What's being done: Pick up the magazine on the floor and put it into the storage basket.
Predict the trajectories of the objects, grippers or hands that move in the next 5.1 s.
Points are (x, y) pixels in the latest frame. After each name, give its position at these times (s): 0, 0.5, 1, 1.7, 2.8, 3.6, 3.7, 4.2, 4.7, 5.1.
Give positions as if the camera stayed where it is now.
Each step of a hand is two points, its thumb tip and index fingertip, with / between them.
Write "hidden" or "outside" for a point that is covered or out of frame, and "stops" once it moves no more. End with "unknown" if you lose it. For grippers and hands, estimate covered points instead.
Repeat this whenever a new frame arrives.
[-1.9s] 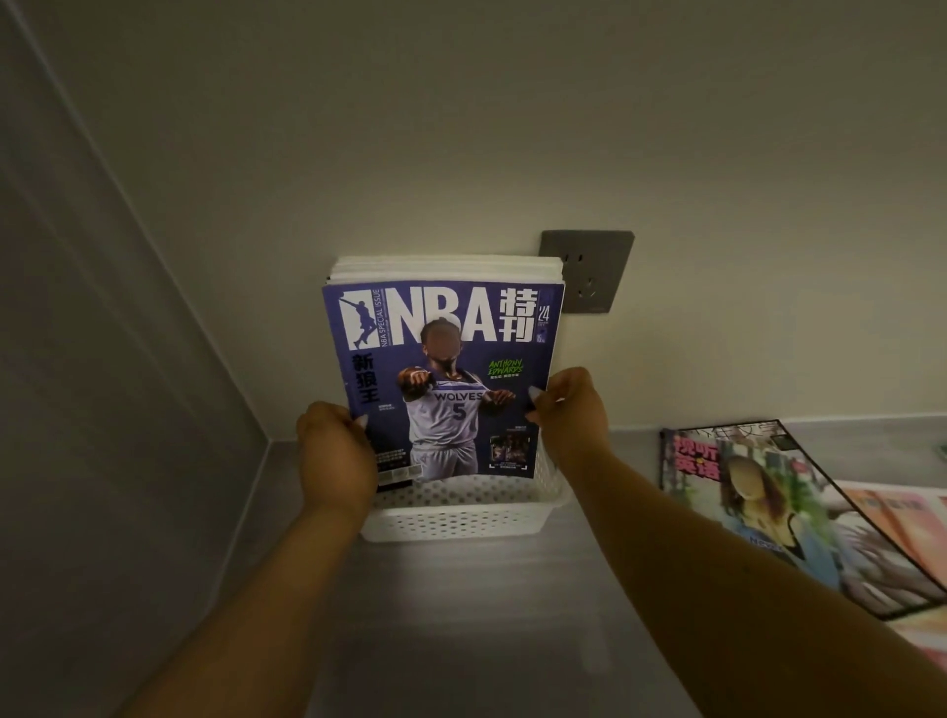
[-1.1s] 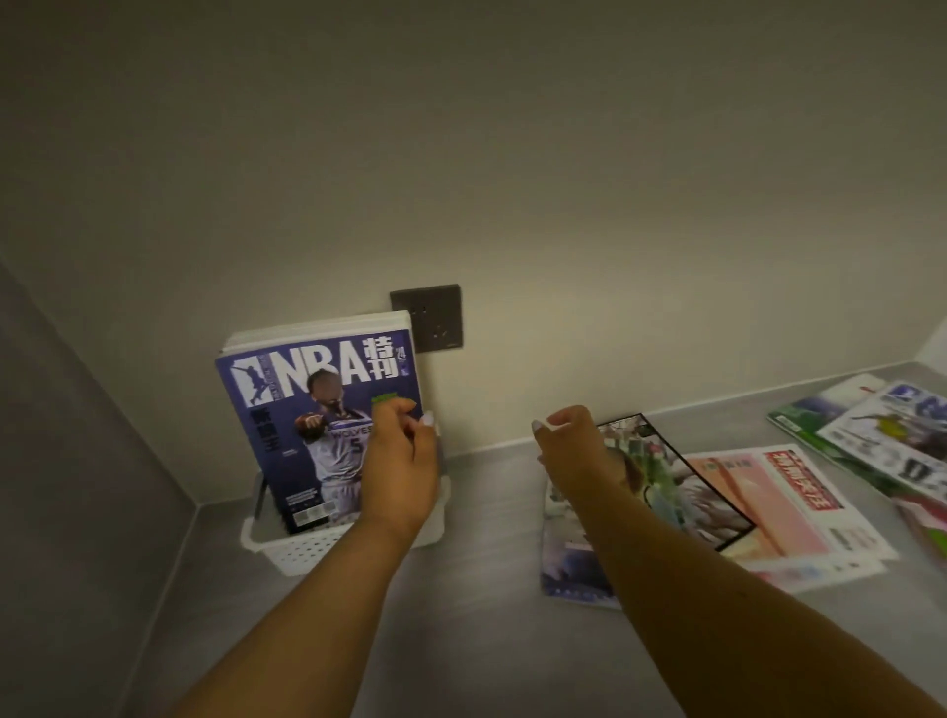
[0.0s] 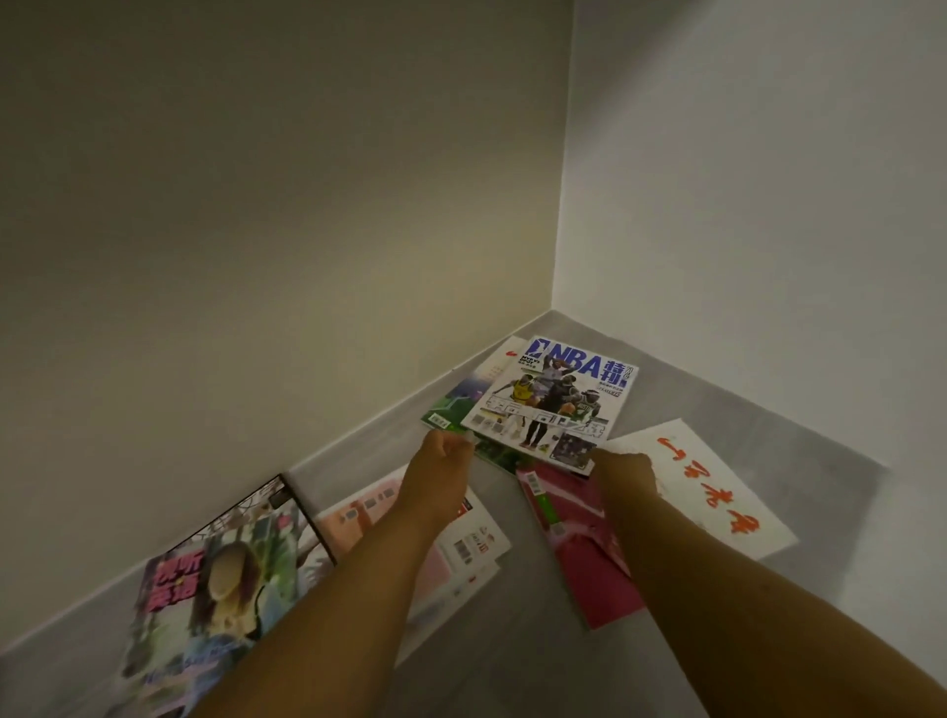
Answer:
white NBA magazine: (553, 401) (556, 406) (528, 412) (221, 479) outside outside outside outside stops
left hand: (468, 426)/(477, 441) (494, 384)/(501, 415) (467, 440)/(470, 422) (93, 578)/(71, 583) outside outside outside outside (22, 574)/(33, 628) (356, 446)/(367, 475)
right hand: (588, 457)/(592, 458) (588, 422)/(595, 441) (587, 442)/(591, 443) (291, 471)/(292, 472) outside outside outside outside (249, 547)/(269, 521) (490, 463)/(496, 462)

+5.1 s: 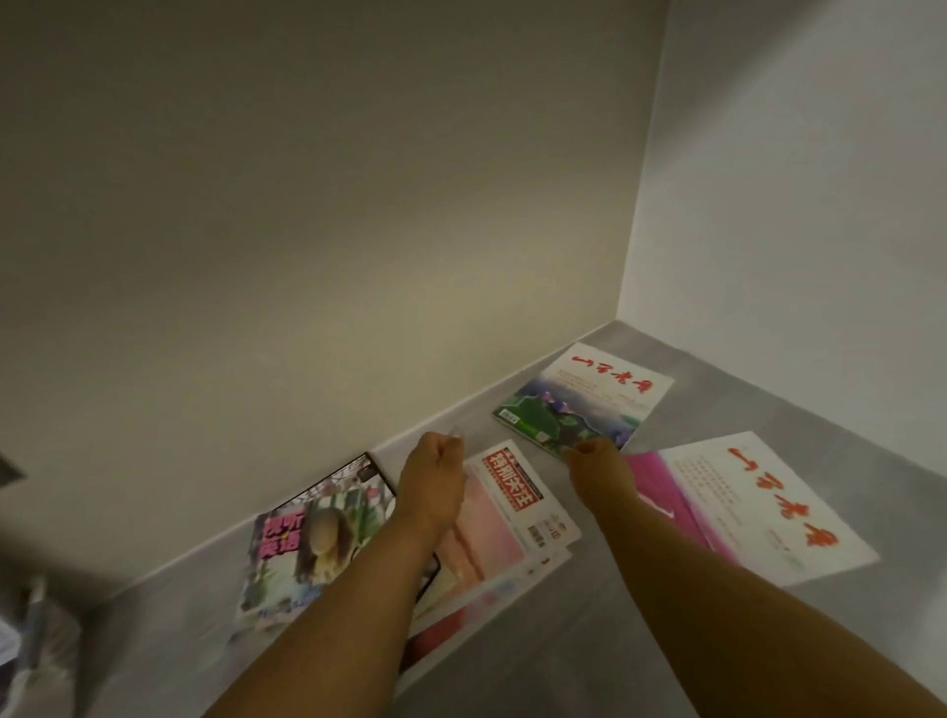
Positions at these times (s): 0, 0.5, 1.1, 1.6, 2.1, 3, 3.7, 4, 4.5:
white and green landscape magazine: (586, 401) (581, 417) (581, 411) (492, 369) (222, 444) outside outside outside outside
left hand: (456, 425)/(462, 453) (519, 390)/(521, 413) (525, 378)/(530, 379) (414, 414)/(420, 383) (36, 532)/(47, 515) outside outside outside outside/(3, 642)
right hand: (569, 453)/(572, 455) (596, 421)/(615, 421) (599, 419)/(620, 415) (551, 374)/(545, 370) (268, 452)/(272, 482) outside outside/(6, 590) outside/(32, 554) (171, 574)/(197, 537)

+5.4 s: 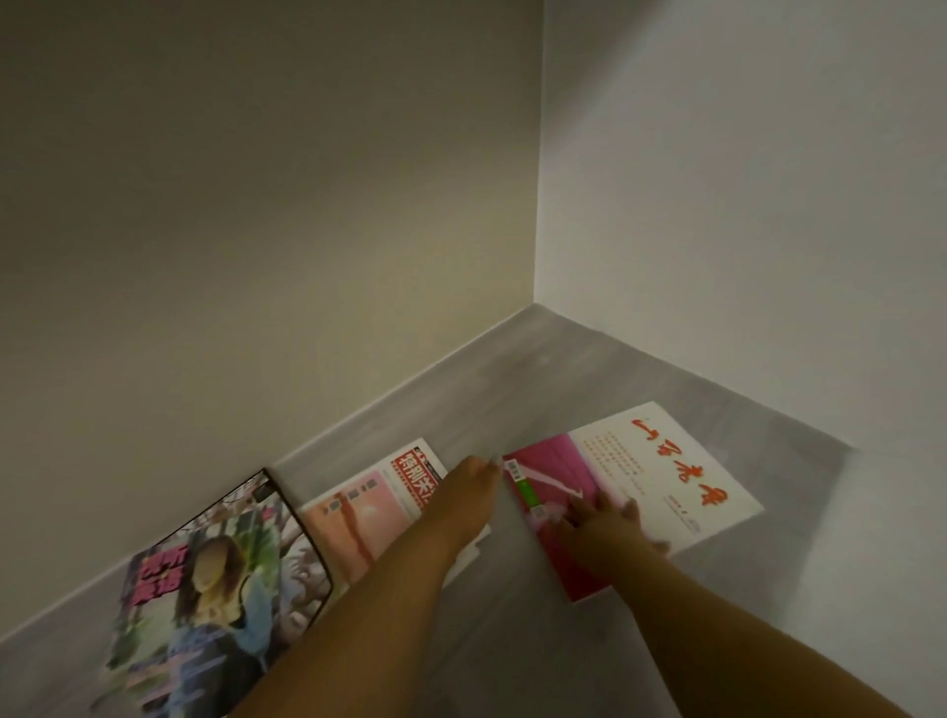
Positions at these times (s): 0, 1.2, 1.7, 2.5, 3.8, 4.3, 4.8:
white and pink magazine: (629, 491) (496, 412) (85, 528) outside outside stops
magazine with woman in blue and pink title: (200, 614) (200, 614) (200, 614) (200, 614) (200, 614) (215, 647) (82, 647)
left hand: (496, 453)/(493, 470) (415, 440)/(421, 437) outside outside outside (83, 706)/outside outside
right hand: (546, 516)/(565, 489) (567, 426)/(563, 428) (181, 505)/(172, 527) outside (98, 654)/(128, 618) (303, 602)/(317, 610) (148, 576)/(183, 567)

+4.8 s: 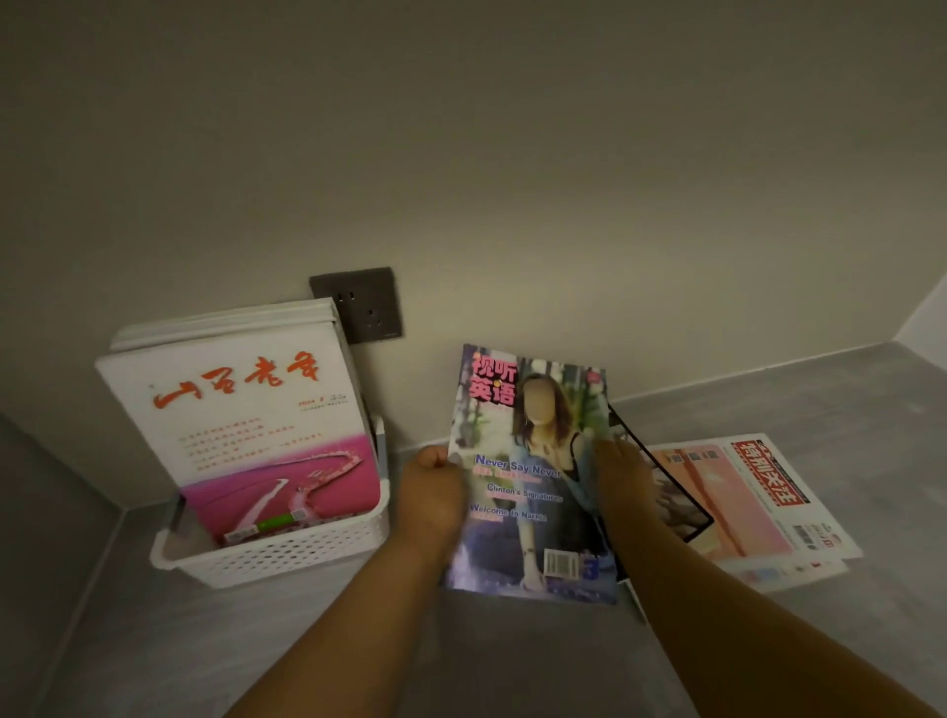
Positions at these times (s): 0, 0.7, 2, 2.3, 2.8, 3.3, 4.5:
magazine with woman in blue and pink title: (530, 474) (251, 385) (246, 448) (246, 448) (246, 448) (246, 448) hidden
black-bordered magazine with girl in white: (666, 500) (666, 500) (666, 500) (601, 494) (618, 491) (581, 424) (248, 448)
left hand: (456, 463)/(477, 467) (133, 430)/(148, 435) (417, 468)/(413, 461) (509, 468)/(517, 486) (578, 512)/(582, 509) (521, 461)/(516, 438) (170, 470)/(173, 490)
right hand: (585, 445)/(590, 450) (348, 367)/(344, 385) (544, 443)/(550, 435) (631, 469)/(645, 467) (656, 514)/(664, 509) (654, 405)/(628, 421) (350, 452)/(333, 466)

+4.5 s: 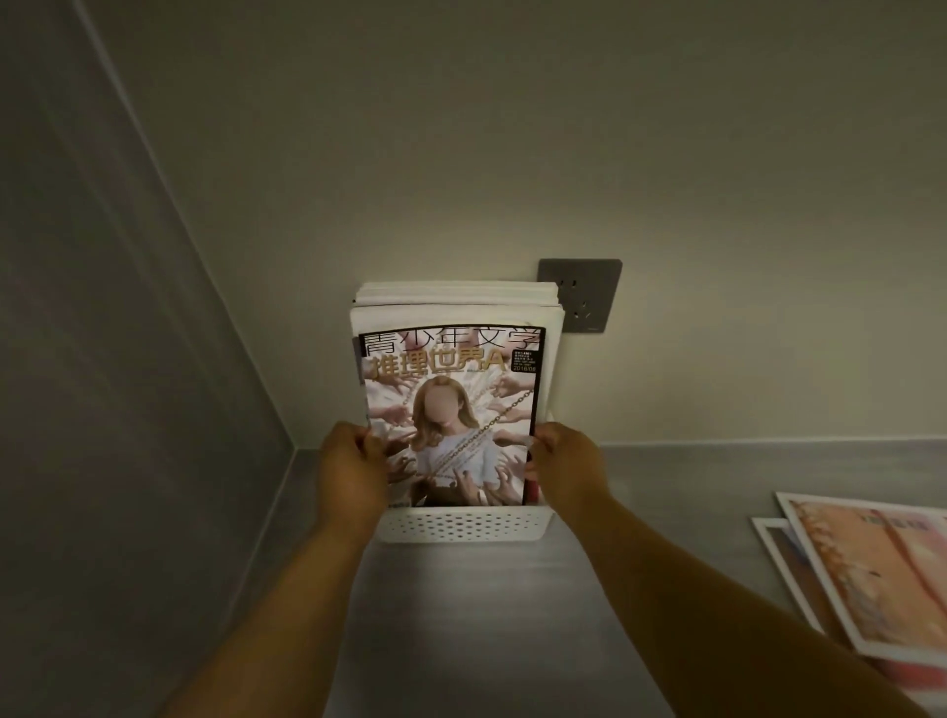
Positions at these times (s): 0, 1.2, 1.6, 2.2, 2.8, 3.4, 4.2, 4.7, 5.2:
black-bordered magazine with girl in white: (451, 417) (424, 415) (424, 415) (424, 415) (424, 415) (424, 415) hidden hidden hidden
Special Focus magazine with orange field cover: (880, 574) (880, 574) (886, 581) (866, 540) (811, 454) (594, 430) (452, 424) (437, 420) (437, 420)
left hand: (378, 423)/(379, 442) (730, 467)/(734, 474) (834, 562)/(853, 583) (865, 549)/(863, 534) (786, 530)/(730, 504) (506, 410)/(516, 452) (369, 415)/(374, 431) (417, 406)/(411, 413) (731, 490)/(740, 497)
right hand: (537, 440)/(525, 451) (820, 516)/(812, 514) (910, 557)/(902, 561) outside (944, 492)/(940, 464) (711, 414)/(698, 410) (529, 409)/(525, 414) (603, 436)/(615, 415) (842, 553)/(859, 560)

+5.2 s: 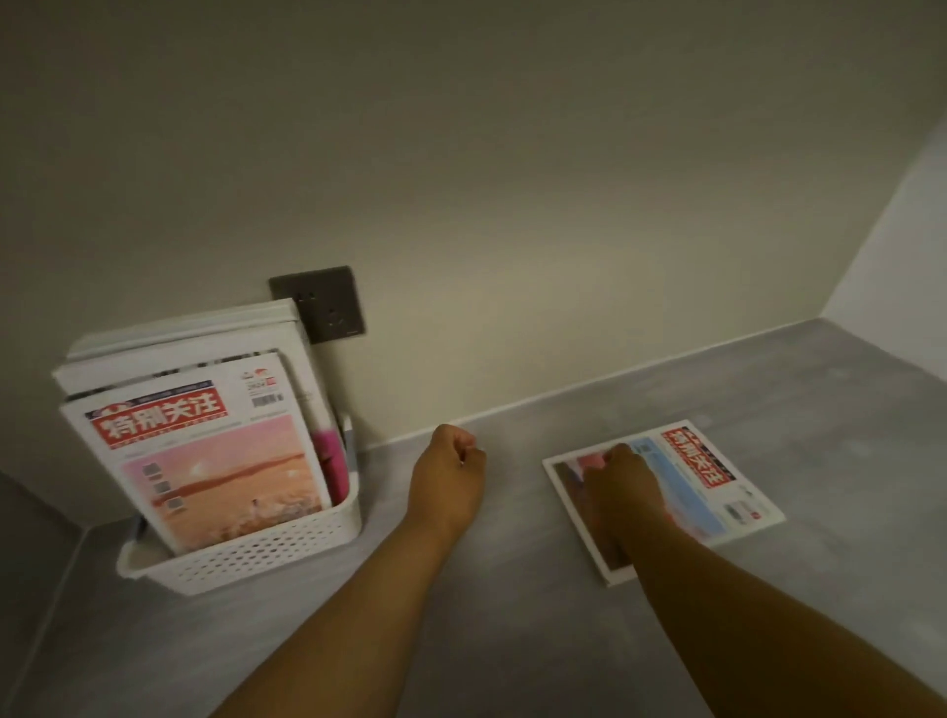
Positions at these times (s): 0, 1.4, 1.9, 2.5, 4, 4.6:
Special Focus magazine with blue-red sunset cover: (663, 496) (619, 435) (359, 359) (217, 444) (239, 453) (240, 461)
left hand: (476, 445)/(479, 449) (563, 424)/(572, 428) (264, 431)/(270, 422) (136, 504)/(131, 516) (179, 455)/(181, 441) (183, 466)/(172, 460)
right hand: (585, 469)/(604, 471) (660, 428)/(693, 425) (435, 384)/(429, 377) (308, 443)/(309, 442) (284, 455)/(329, 403) (276, 462)/(327, 412)

